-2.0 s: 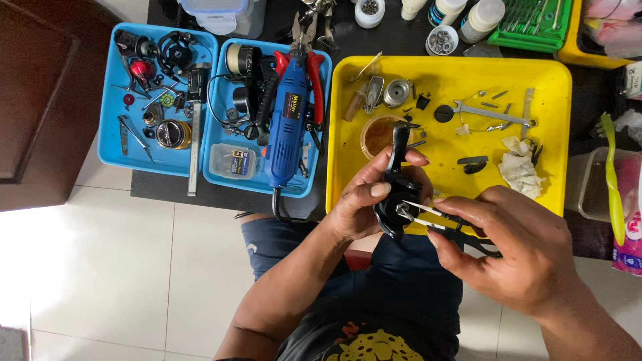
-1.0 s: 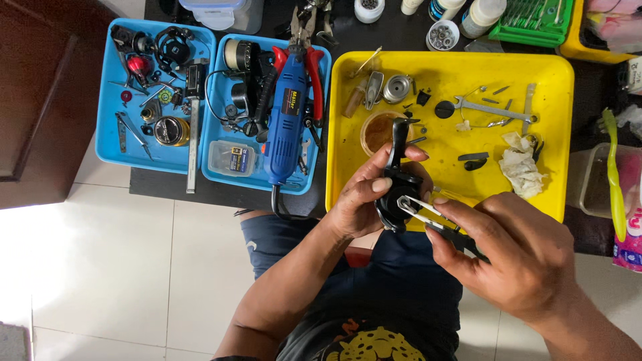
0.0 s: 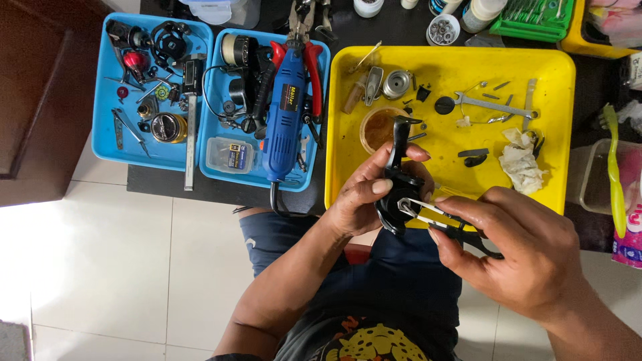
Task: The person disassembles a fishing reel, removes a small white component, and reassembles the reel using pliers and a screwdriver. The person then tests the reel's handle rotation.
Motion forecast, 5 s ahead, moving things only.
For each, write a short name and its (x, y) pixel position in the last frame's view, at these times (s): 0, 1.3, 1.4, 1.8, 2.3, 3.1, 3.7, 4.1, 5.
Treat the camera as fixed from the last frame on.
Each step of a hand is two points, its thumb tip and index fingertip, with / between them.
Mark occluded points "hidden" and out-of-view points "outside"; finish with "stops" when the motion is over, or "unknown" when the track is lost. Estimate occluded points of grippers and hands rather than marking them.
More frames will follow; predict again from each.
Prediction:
black spinning fishing reel: (397, 195) (392, 192) (392, 192) (395, 189) (400, 185) (391, 178) (385, 171) (395, 180) (400, 163)
black-handled thread snips: (453, 227) (462, 223) (462, 223) (464, 221) (480, 218) (525, 207) (483, 169) (478, 171) (478, 171)
small silver hex nut: (404, 205) (416, 198) (416, 198) (417, 196) (428, 190) hidden hidden hidden hidden
left hand: (384, 185)/(422, 156) (392, 213)/(390, 174) (393, 212)/(391, 175) (391, 206)/(396, 168) (387, 193)/(400, 158) (371, 169)/(406, 152) (366, 153)/(407, 144) (380, 153)/(417, 158) (379, 142)/(421, 173)
right hand: (436, 226)/(444, 202) (440, 226)/(449, 205) (440, 225)/(451, 204) (445, 226)/(454, 203) (459, 220)/(472, 198) (505, 208)/(523, 184) (473, 173)/(486, 160) (470, 177)/(483, 162) (469, 177)/(484, 162)

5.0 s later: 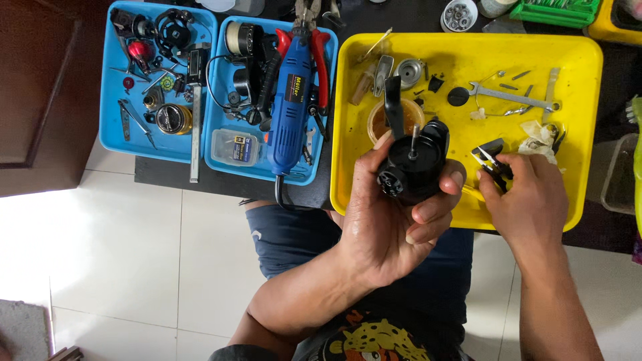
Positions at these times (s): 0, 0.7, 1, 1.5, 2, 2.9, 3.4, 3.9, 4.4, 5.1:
black spinning fishing reel: (412, 162) (371, 165) (373, 171) (415, 213) (423, 233) (401, 240) (417, 232) (414, 225) (413, 221) (410, 227)
small silver hex nut: hidden hidden hidden (471, 164) (452, 166) (484, 188) (444, 171) (441, 170) (439, 169) (442, 174)
left hand: (390, 140)/(434, 173) (356, 150)/(368, 147) (361, 156)/(370, 151) (413, 197)/(435, 164) (420, 222)/(441, 170) (404, 228)/(423, 193) (424, 240)/(435, 206) (430, 235)/(442, 198) (429, 228)/(442, 180) (417, 232)/(432, 196)
right hand: (484, 174)/(501, 158) (429, 141)/(440, 141) (424, 139)/(436, 141) (484, 168)/(482, 157) (460, 172)/(458, 159) (494, 199)/(479, 179) (445, 177)/(449, 166) (434, 180)/(447, 174) (435, 180)/(449, 170) (432, 186)/(446, 163)

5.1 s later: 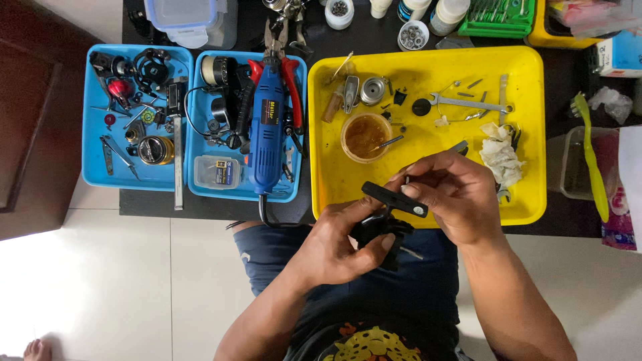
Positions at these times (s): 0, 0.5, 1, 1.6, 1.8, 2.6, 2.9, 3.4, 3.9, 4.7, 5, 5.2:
black spinning fishing reel: (381, 231) (356, 226) (358, 221) (360, 222) (360, 222) (353, 201) (359, 202) (362, 203) (364, 204) (370, 207) (358, 201) (359, 201)
small silver hex nut: (407, 179) (447, 210) (444, 204) (449, 187) (447, 183) (398, 209) (386, 208) hidden hidden hidden hidden hidden
left hand: (388, 235)/(397, 200) (357, 221)/(372, 183) (353, 219)/(367, 171) (354, 218)/(371, 167) (355, 217)/(371, 168) (357, 196)/(359, 176) (364, 200)/(361, 190) (365, 200)/(365, 186) (366, 202)/(370, 182) (384, 213)/(381, 160) (364, 204)/(366, 178) (366, 205)/(366, 171)
right hand: (399, 191)/(410, 169) (446, 222)/(447, 205) (446, 218)/(446, 193) (451, 199)/(452, 175) (452, 193)/(451, 174) (402, 220)/(406, 212) (392, 215)/(395, 207) (388, 220)/(388, 212) (391, 220)/(391, 215) (402, 212)/(402, 209) (392, 214)/(390, 203) (393, 216)/(392, 201)

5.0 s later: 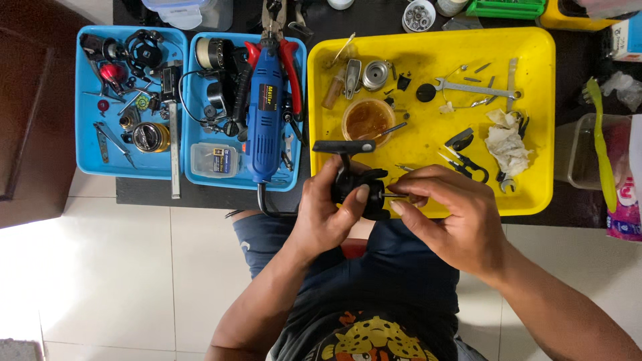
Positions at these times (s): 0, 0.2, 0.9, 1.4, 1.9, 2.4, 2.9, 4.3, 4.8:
black spinning fishing reel: (357, 189) (358, 188) (364, 190) (368, 198) (384, 210) (366, 204) (363, 197) (366, 200) (364, 193)
left hand: (364, 192)/(366, 164) (366, 192)/(366, 157) (373, 191)/(375, 171) (379, 207)/(375, 154) (385, 225)/(395, 175) (378, 213)/(378, 162) (368, 212)/(367, 164) (379, 208)/(372, 154) (364, 197)/(365, 148)
right hand: (393, 201)/(391, 190) (394, 204)/(393, 188) (396, 201)/(389, 201) (399, 203)/(397, 200) (398, 207)/(401, 214) (397, 211)/(402, 222) (391, 212)/(393, 198) (399, 198)/(399, 209) (396, 206)/(390, 195)

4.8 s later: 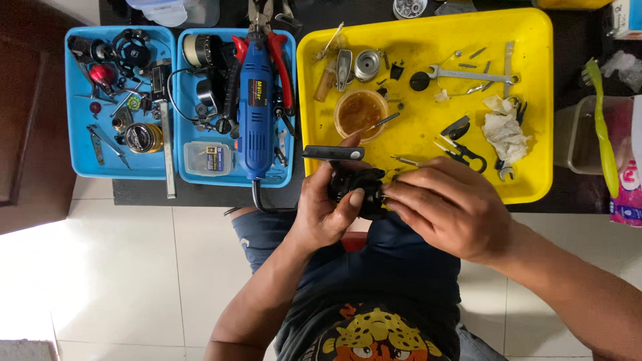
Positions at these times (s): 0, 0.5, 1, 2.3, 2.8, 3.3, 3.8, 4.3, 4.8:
left hand: (355, 190)/(354, 141) (360, 197)/(361, 159) (369, 202)/(358, 146) (361, 199)/(359, 151) (369, 208)/(352, 150) (364, 207)/(337, 138) (369, 205)/(340, 135) (363, 204)/(335, 131) (369, 199)/(340, 129)
right hand: (387, 199)/(380, 188) (390, 201)/(385, 197) (392, 196)/(385, 191) (384, 206)/(389, 193) (393, 207)/(397, 201) (394, 207)/(396, 215) (382, 207)/(388, 198) (386, 212)/(388, 190) (390, 208)/(396, 207)

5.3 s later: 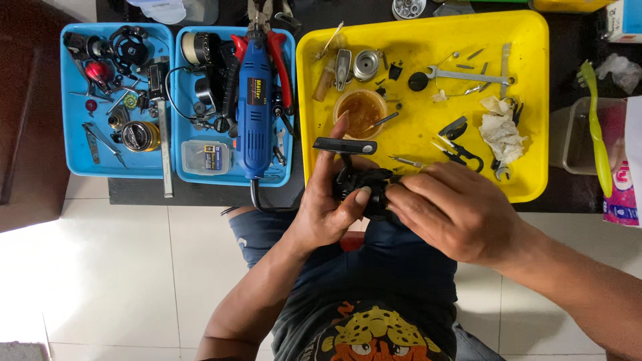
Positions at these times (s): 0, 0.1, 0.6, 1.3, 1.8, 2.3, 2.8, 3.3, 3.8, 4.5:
black spinning fishing reel: (360, 187) (360, 187) (361, 186) (364, 186) (364, 187) (365, 186) (380, 195) (381, 209) (361, 192) (365, 193)
left hand: (366, 190)/(342, 122) (367, 189)/(342, 123) (366, 188)/(342, 121) (370, 189)/(348, 121) (369, 188)/(346, 122) (371, 190)/(345, 123) (383, 209)/(347, 153) (381, 226)/(368, 175) (365, 194)/(330, 123) (370, 195)/(334, 123)
right hand: (389, 200)/(391, 188) (391, 201)/(392, 190) (394, 198)/(394, 191) (391, 202)/(397, 187) (393, 203)/(393, 192) (397, 197)/(393, 189) (415, 197)/(404, 185) (400, 197)/(403, 217) (392, 211)/(396, 195) (400, 212)/(397, 200)

